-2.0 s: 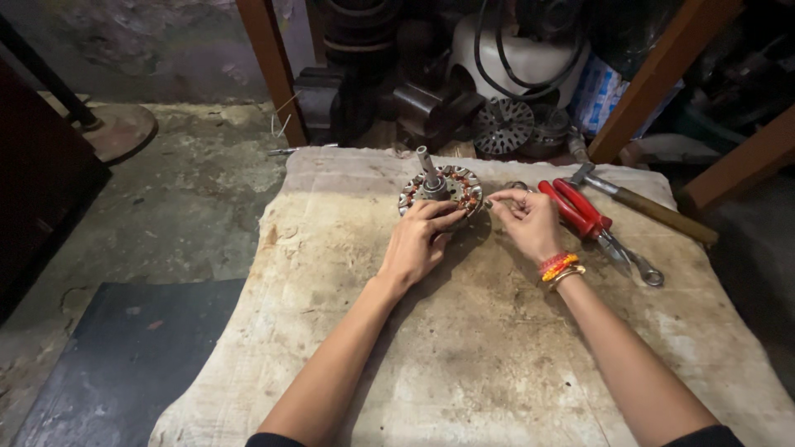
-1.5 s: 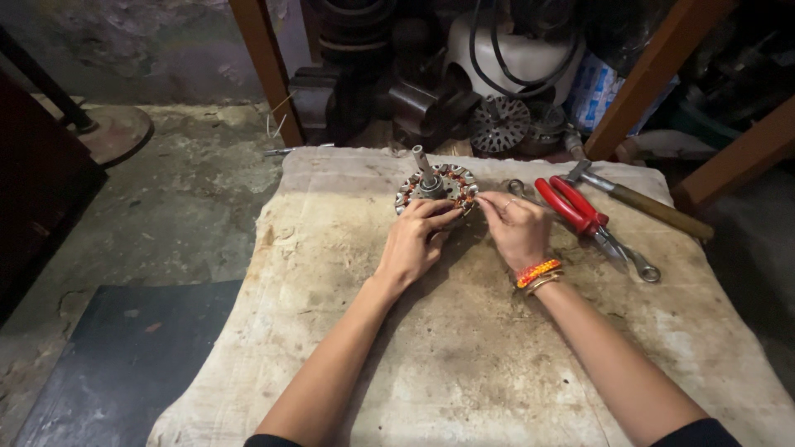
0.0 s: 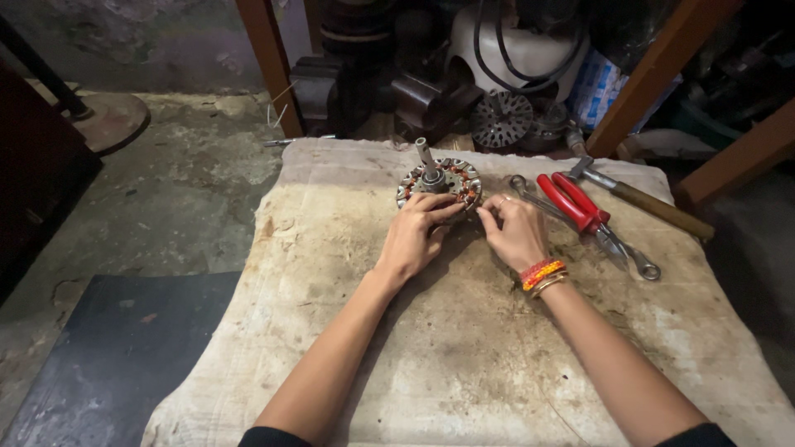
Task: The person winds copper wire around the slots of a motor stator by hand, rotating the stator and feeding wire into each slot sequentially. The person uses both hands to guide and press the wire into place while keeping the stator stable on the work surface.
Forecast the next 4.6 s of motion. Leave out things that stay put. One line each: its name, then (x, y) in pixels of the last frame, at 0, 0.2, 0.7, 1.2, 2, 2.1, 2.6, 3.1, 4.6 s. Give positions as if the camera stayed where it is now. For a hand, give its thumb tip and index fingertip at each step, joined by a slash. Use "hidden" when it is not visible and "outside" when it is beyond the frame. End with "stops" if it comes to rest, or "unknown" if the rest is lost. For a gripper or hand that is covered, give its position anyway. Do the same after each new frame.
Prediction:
thin copper wire: (477, 207) (478, 204) (461, 207) (452, 222) (463, 230) (459, 229) (483, 209) (496, 252) (515, 229)
right hand: (482, 212)/(484, 212) (485, 205)/(478, 206) (471, 214)/(461, 201) (457, 236)/(458, 228) (462, 240)/(465, 235) (466, 244)/(464, 235) (488, 212)/(493, 206) (506, 252)/(491, 256) (521, 233)/(515, 229)

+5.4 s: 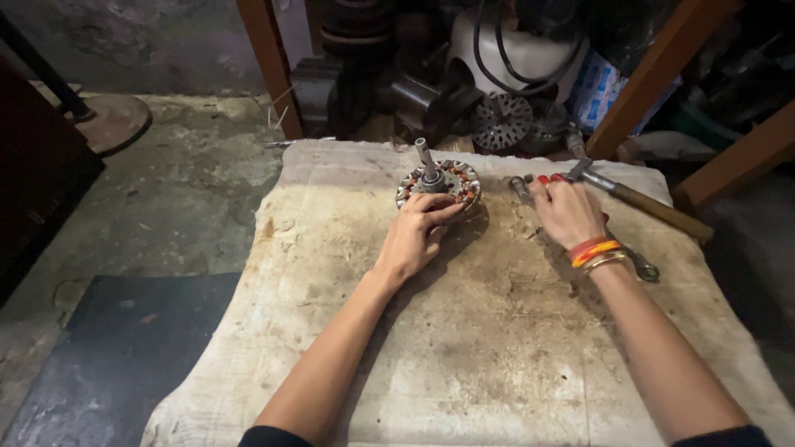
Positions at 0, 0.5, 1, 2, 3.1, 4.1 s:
thin copper wire: (527, 191) (509, 156) (544, 307) (480, 205) (467, 206) (457, 229)
right hand: (533, 183)/(550, 208) (513, 154)/(535, 152) (496, 211)/(489, 176) (485, 210)/(486, 207) (478, 211)/(466, 197) (464, 238)/(457, 228)

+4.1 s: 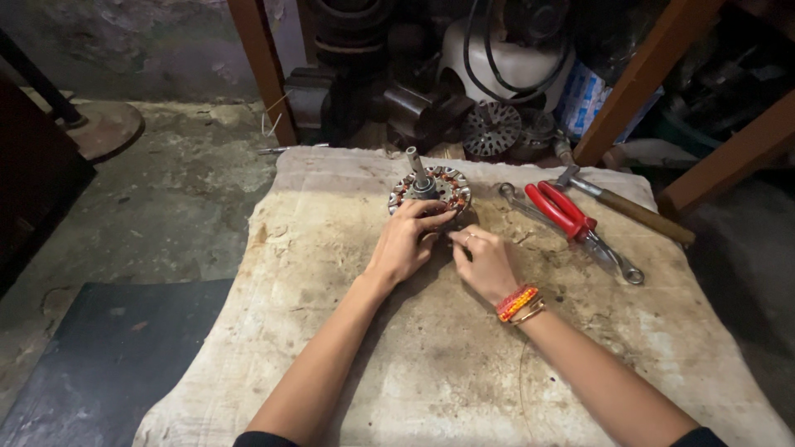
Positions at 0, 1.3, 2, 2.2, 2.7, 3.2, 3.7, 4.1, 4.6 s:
thin copper wire: (450, 235) (471, 214) (455, 210) (450, 208) (444, 226) (439, 242) (459, 230) stops
left hand: (433, 236)/(453, 211) (434, 237)/(446, 210) (432, 237)/(444, 207) (431, 238)/(443, 195) (434, 238)/(449, 199) (434, 237)/(451, 209) stops
right hand: (456, 243)/(449, 233) (478, 218)/(481, 216) (471, 217)/(458, 201) (466, 226)/(454, 205) (447, 240)/(445, 222) (442, 248)/(450, 246) (460, 232)/(465, 239) stops

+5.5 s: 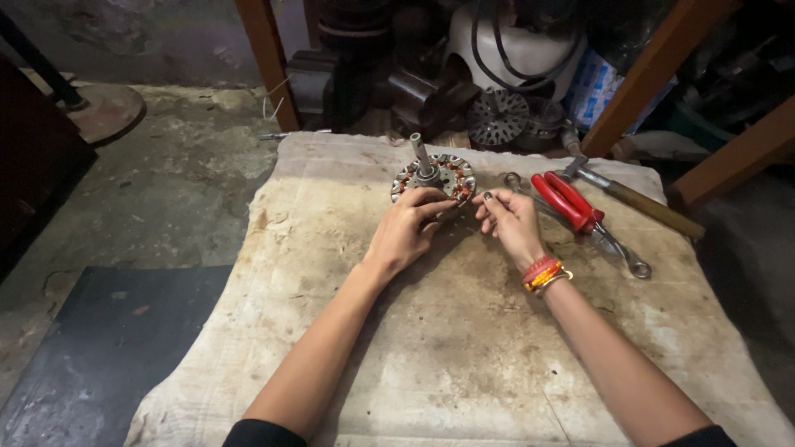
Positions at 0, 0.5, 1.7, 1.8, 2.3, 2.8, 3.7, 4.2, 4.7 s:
thin copper wire: (476, 200) (456, 206) (453, 228) (452, 229) (476, 238) (481, 194) (518, 205) (522, 136) (557, 124)
right hand: (489, 196)/(475, 201) (467, 217)/(457, 200) (462, 240)/(455, 233) (469, 246)/(453, 232) (499, 261)/(485, 262) (498, 204)/(490, 192) (539, 232)/(524, 206) (544, 140)/(538, 137) (564, 136)/(569, 122)

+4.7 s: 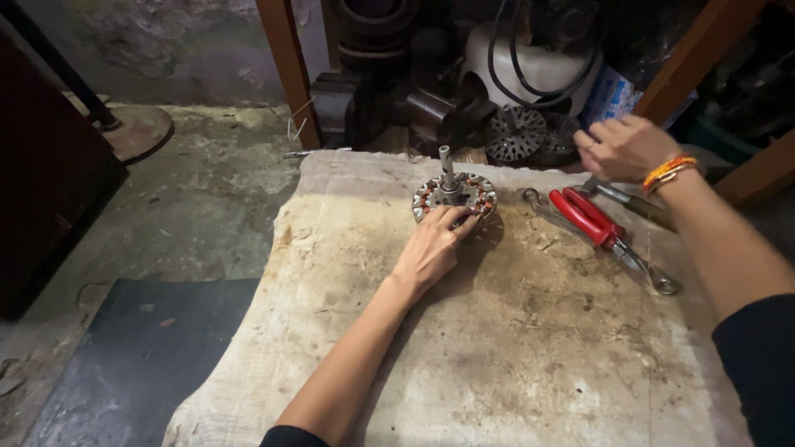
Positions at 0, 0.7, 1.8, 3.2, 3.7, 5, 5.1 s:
thin copper wire: (574, 139) (553, 185) (493, 214) (491, 212) (481, 208) (475, 234) (476, 234)
right hand: (581, 151)/(587, 137) (563, 208)/(566, 159) (497, 215)/(497, 212) (497, 217)/(498, 215) (488, 210)/(489, 204) (480, 239)/(482, 235) (481, 238)/(486, 237)

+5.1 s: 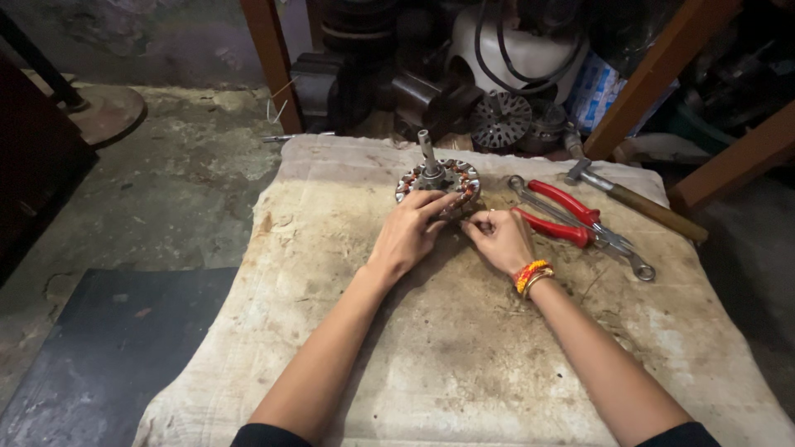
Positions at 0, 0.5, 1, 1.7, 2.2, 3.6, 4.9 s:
thin copper wire: (461, 221) (473, 212) (474, 206) (461, 206) (457, 205) (583, 182) (461, 259)
left hand: (443, 224)/(455, 194) (456, 229)/(455, 203) (456, 225)/(452, 207) (442, 233)/(449, 183) (430, 235)/(453, 199) stops
right hand: (466, 226)/(471, 224) (475, 213)/(480, 211) (488, 211)/(477, 207) (475, 213)/(459, 188) (476, 228)/(461, 199) (603, 214)/(587, 182) (483, 273)/(463, 265)

